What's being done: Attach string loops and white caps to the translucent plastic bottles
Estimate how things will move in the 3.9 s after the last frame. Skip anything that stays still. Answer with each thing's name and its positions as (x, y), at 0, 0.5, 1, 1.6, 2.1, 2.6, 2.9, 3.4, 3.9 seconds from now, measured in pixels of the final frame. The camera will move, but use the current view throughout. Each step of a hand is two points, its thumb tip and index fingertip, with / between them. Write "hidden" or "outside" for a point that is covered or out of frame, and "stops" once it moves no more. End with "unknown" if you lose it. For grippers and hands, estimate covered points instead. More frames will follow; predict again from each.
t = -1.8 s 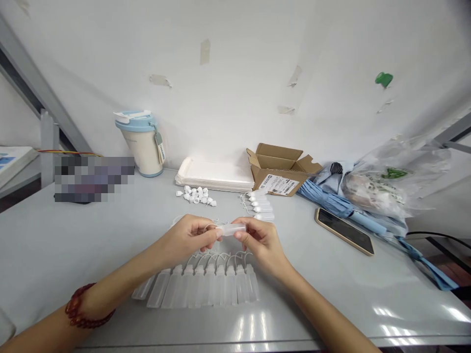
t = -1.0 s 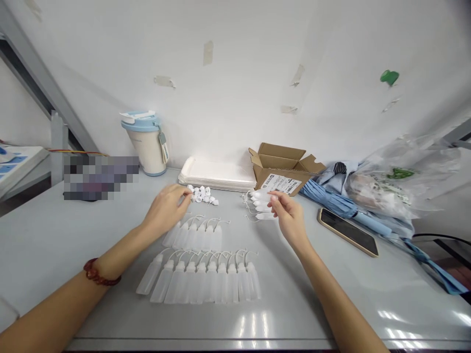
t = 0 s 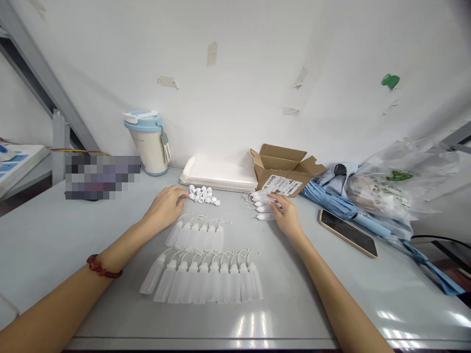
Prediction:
translucent plastic bottle with string loop: (219, 238) (219, 238) (219, 238) (234, 229) (234, 229) (231, 236) (233, 234) stops
small white cap: (182, 197) (188, 198) (195, 198) (209, 210) (218, 218) (223, 224) (225, 227) (224, 226) (226, 229)
left hand: (183, 198)/(190, 198) (178, 201)/(182, 204) (195, 201)/(199, 196) (213, 213)/(213, 210) (220, 218)/(219, 216) (224, 226)/(221, 223) (225, 228)/(222, 226) (225, 221)/(223, 226) (230, 231)/(229, 238)
right hand: (271, 202)/(266, 196) (254, 214)/(248, 210) (227, 248)/(215, 244) (233, 234)/(226, 233) (235, 238)/(231, 236) (237, 239)/(233, 242) (239, 233)/(237, 238) (238, 228)/(239, 231) (238, 229)/(240, 231)

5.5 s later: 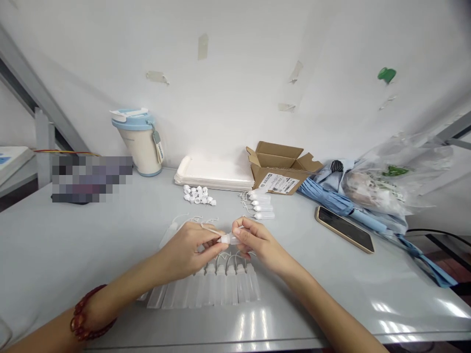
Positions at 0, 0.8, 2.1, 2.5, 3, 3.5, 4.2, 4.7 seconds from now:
translucent plastic bottle with string loop: (231, 238) (229, 232) (264, 199) stops
translucent plastic bottle with string loop: (206, 241) (206, 241) (206, 241) (206, 241) (206, 241) (206, 241) (221, 231) (232, 223)
small white cap: (223, 237) (220, 233) (254, 197) (254, 199) (254, 200) (254, 199) hidden hidden
small white cap: hidden hidden hidden hidden hidden hidden (198, 206) (211, 214)
right hand: (234, 229)/(237, 237) (235, 230)/(228, 236) (267, 201)/(265, 197) (267, 204)/(264, 198) (269, 203)/(265, 199) (228, 235)/(218, 229) (219, 238)/(213, 241) (231, 231)/(224, 230)

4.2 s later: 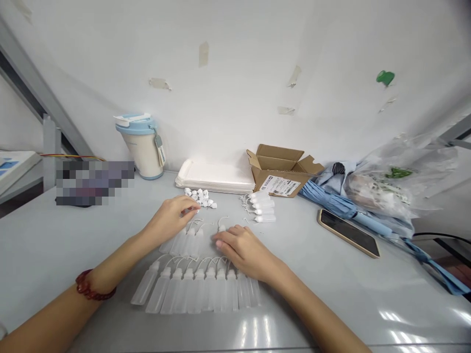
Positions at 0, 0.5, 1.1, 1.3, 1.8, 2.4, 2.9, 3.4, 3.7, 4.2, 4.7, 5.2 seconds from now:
translucent plastic bottle with string loop: (222, 234) (232, 226) (226, 236) (227, 232) (230, 234) (229, 238) (231, 237) (231, 235) stops
small white cap: (199, 209) (212, 217) (217, 225) (218, 226) (218, 227) (219, 233) (220, 234) (220, 233) (221, 233) (224, 232) (220, 229) (219, 233)
left hand: (200, 209)/(202, 210) (213, 215)/(212, 210) (218, 224)/(218, 222) (219, 226)/(219, 223) (219, 224)/(221, 224) (221, 229)/(220, 237) (222, 236)/(221, 234) (224, 238)/(223, 235) (224, 229)/(222, 242) (225, 235)/(223, 245) (222, 229)/(217, 243) (223, 228)/(215, 250)
right hand: (220, 242)/(213, 245) (231, 234)/(225, 233) (234, 241)/(225, 245) (235, 233)/(231, 239) (235, 230)/(235, 234) (234, 233)/(231, 238) (235, 233)/(233, 237) (235, 231)/(235, 235) (235, 229)/(236, 235) (237, 228)/(238, 233) (231, 232)/(226, 233) (232, 233)/(225, 231)

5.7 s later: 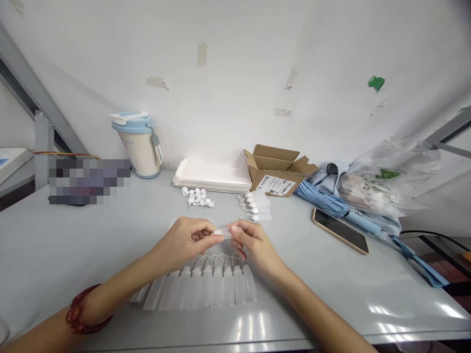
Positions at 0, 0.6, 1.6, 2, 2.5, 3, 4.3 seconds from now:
translucent plastic bottle with string loop: (227, 232) (229, 228) (228, 234) (232, 223) (263, 204) stops
small white cap: (218, 232) (216, 228) (219, 234) (224, 222) (254, 205) stops
left hand: (223, 236)/(213, 247) (220, 223)/(214, 246) (221, 237)/(211, 251) (213, 222)/(211, 225) (184, 206)/(196, 202) (189, 206)/(196, 204) (194, 204)/(199, 203)
right hand: (230, 226)/(230, 238) (228, 230)/(223, 226) (230, 225)/(245, 241) (238, 216)/(245, 232) (269, 202)/(265, 201) (265, 212)/(262, 208) (255, 273)/(274, 280)

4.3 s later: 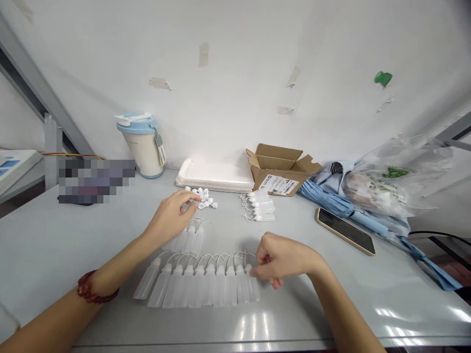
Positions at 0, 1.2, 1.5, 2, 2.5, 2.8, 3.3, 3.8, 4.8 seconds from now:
translucent plastic bottle with string loop: (252, 282) (246, 223) (240, 223) (234, 227) stops
small white cap: (198, 202) (207, 214) (212, 219) (217, 222) (220, 225) (218, 224) (220, 225) (222, 228) (221, 230)
left hand: (197, 203)/(201, 202) (207, 214)/(210, 217) (212, 220)/(213, 222) (218, 222)/(221, 222) (220, 225)/(224, 227) (219, 223)/(222, 225) (220, 226)/(223, 226) (221, 225)/(220, 243) (222, 234)/(227, 232)
right hand: (258, 272)/(277, 280) (244, 221)/(252, 233) (237, 224)/(241, 228) (233, 232)/(228, 229) (230, 237)/(221, 226) (235, 233)/(229, 223) (236, 223)/(231, 232) stops

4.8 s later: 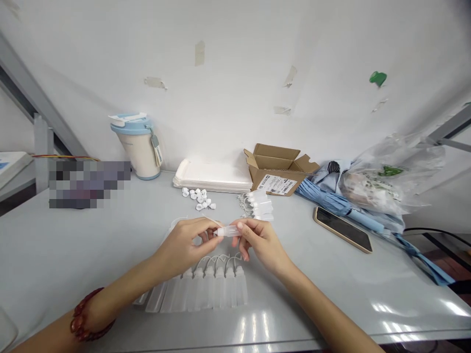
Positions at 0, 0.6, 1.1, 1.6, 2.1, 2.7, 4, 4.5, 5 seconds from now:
translucent plastic bottle with string loop: (230, 230) (229, 231) (230, 230) (232, 231) (230, 231) (230, 235) (264, 223) stops
small white cap: (220, 231) (220, 230) (221, 231) (221, 232) (222, 232) (222, 237) (256, 223) stops
small white cap: hidden hidden hidden hidden hidden hidden hidden (200, 207) (185, 207)
left hand: (221, 236)/(226, 234) (223, 234)/(222, 242) (221, 229)/(221, 243) (223, 231)/(216, 248) (221, 236)/(224, 237) (224, 236)/(210, 259) (201, 213)/(206, 213) (197, 211)/(202, 213) (185, 207)/(190, 205)
right hand: (237, 222)/(230, 233) (236, 223)/(229, 231) (236, 224)/(228, 229) (235, 229)/(229, 235) (237, 225)/(230, 235) (237, 227)/(229, 236) (269, 224)/(267, 221) (271, 227)/(273, 223) (253, 258)/(268, 262)

